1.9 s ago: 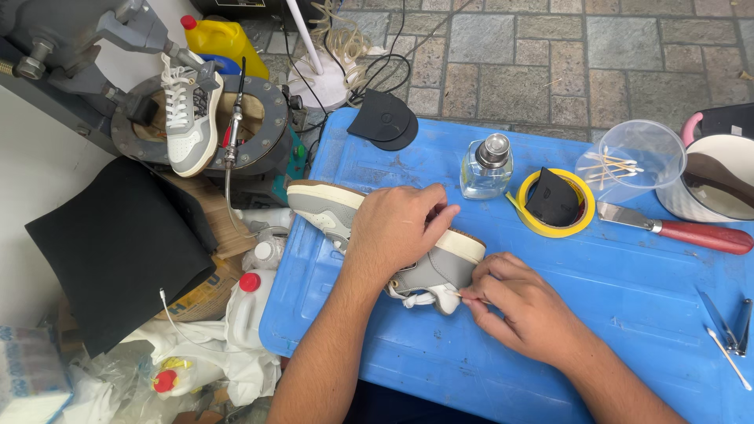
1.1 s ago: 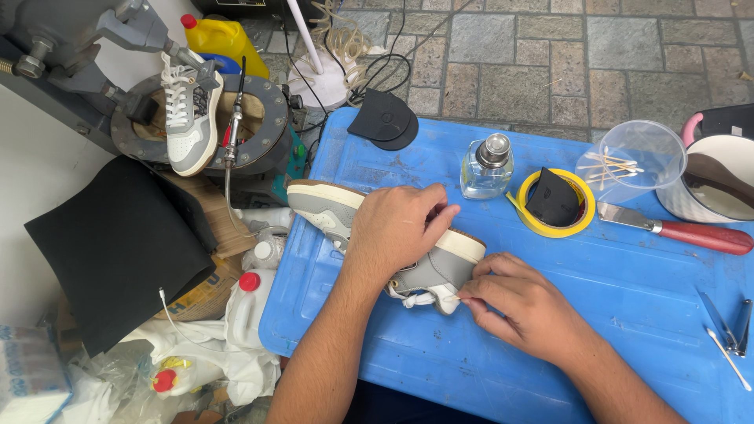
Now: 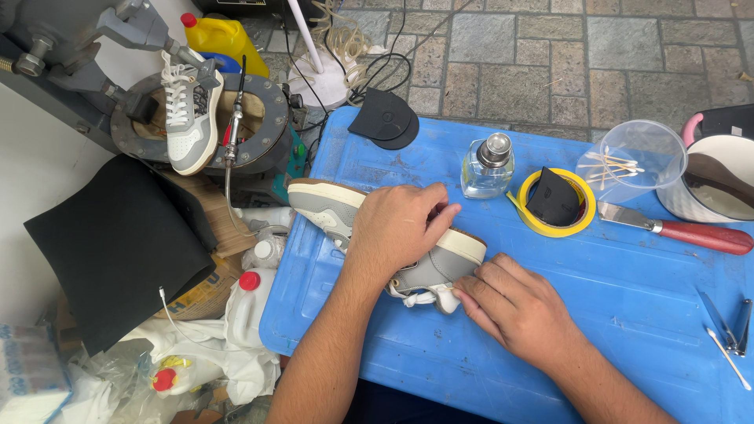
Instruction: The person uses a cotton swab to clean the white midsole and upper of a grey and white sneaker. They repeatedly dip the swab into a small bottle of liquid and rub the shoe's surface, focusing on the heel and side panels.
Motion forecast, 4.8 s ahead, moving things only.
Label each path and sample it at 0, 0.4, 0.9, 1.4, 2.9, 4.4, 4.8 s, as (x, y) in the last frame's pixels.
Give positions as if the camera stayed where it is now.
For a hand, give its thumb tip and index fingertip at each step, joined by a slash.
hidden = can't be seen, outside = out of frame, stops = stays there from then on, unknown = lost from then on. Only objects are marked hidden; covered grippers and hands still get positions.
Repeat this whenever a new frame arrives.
cotton swab: (456, 289) (454, 288) (455, 288) (456, 287) (469, 296) (515, 234) (511, 228)
left hand: (459, 210)/(436, 210) (459, 210)/(436, 210) (457, 211)/(436, 210) (458, 211)/(435, 211) (439, 212)/(431, 207) (391, 275)/(379, 257) (403, 290)/(393, 252)
right hand: (460, 298)/(463, 283) (458, 301)/(461, 287) (457, 301)/(462, 290) (457, 301)/(463, 289) (468, 300)/(471, 295) (519, 246)/(522, 236) (519, 240)/(522, 234)

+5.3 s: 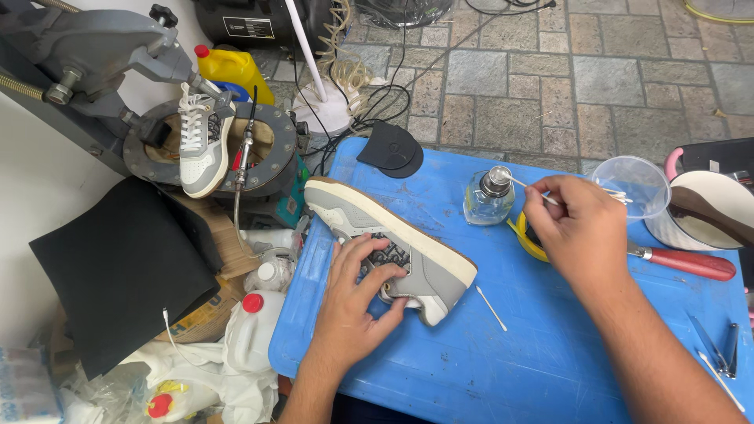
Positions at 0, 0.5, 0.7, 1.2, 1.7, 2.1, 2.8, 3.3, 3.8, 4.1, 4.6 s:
grey and white sneaker: (394, 246) (384, 245) (384, 245) (392, 222) stops
cotton swab: (530, 188) (518, 181) (505, 209) (458, 291) (451, 294) (456, 297) (451, 304) (451, 303) (448, 299) stops
left hand: (400, 302)/(397, 275) (434, 340)/(413, 313) (436, 328)/(418, 308) (428, 310)/(414, 292) (418, 311)/(414, 293) (417, 311)/(410, 289) (415, 312)/(412, 291) stops
right hand: (531, 195)/(541, 192) (517, 187)/(530, 184) (516, 222)/(517, 215) (464, 298)/(457, 291) (453, 303)/(448, 291) (453, 300)/(447, 291) (446, 311)/(442, 303) (444, 310)/(441, 302) (445, 307)/(441, 297) (448, 306)/(445, 299) (446, 301)/(442, 291)

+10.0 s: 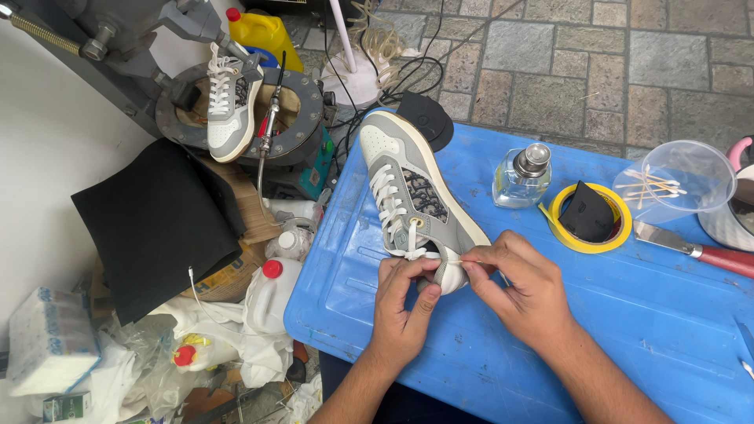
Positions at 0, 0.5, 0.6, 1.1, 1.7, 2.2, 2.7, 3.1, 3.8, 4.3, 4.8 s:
cotton swab: (469, 263) (468, 270) (469, 269) (471, 262) (469, 270) (467, 274) (467, 277) (467, 288) stops
right hand: (470, 269)/(468, 255) (466, 274)/(466, 262) (467, 273)/(467, 260) (468, 269)/(469, 258) (468, 273)/(468, 263) (466, 277)/(466, 267) (466, 284)/(464, 273) (465, 292)/(465, 283) (461, 290)/(464, 282) (460, 293)/(465, 285) (462, 295)/(468, 288)

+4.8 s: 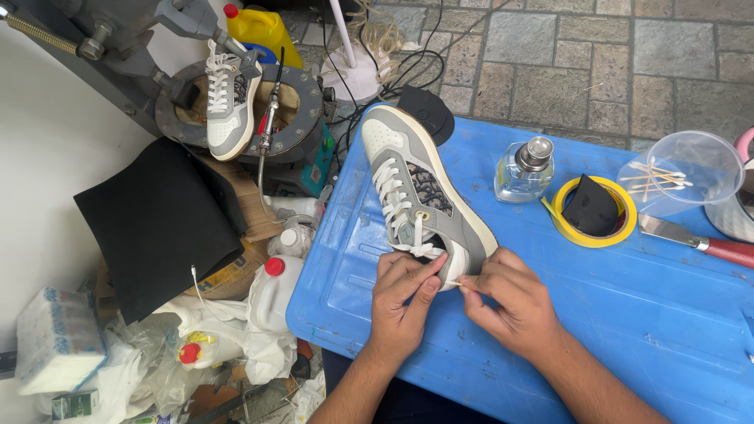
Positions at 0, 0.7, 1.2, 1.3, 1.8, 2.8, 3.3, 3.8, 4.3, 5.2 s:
cotton swab: (465, 285) (470, 282) (543, 249) (594, 231) (661, 246) (669, 262) stops
cotton swab: hidden hidden (521, 285) (521, 285) (521, 285) (549, 255) (572, 162) (573, 159) (482, 275) (479, 273)
right hand: (462, 290)/(467, 283) (465, 288)/(471, 280) (544, 259)/(542, 253) (592, 242)/(586, 233) (656, 251)/(658, 239) (552, 265)/(556, 254) (562, 162)/(571, 156) (567, 160)/(576, 157) (488, 280)/(485, 274) (478, 282)/(477, 268)

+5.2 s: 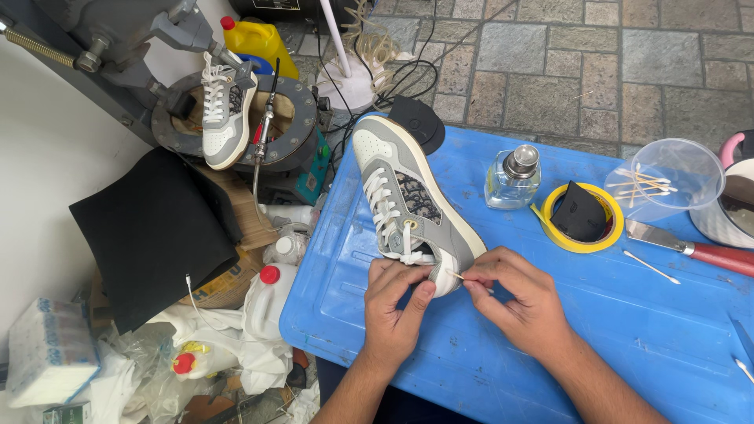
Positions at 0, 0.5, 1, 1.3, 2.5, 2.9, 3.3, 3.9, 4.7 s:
cotton swab: (469, 279) (467, 289) (464, 291) (466, 286) (464, 290) (466, 287) (465, 294) (471, 285) (462, 291)
right hand: (468, 288)/(466, 275) (467, 296)/(466, 284) (466, 300)/(461, 288) stops

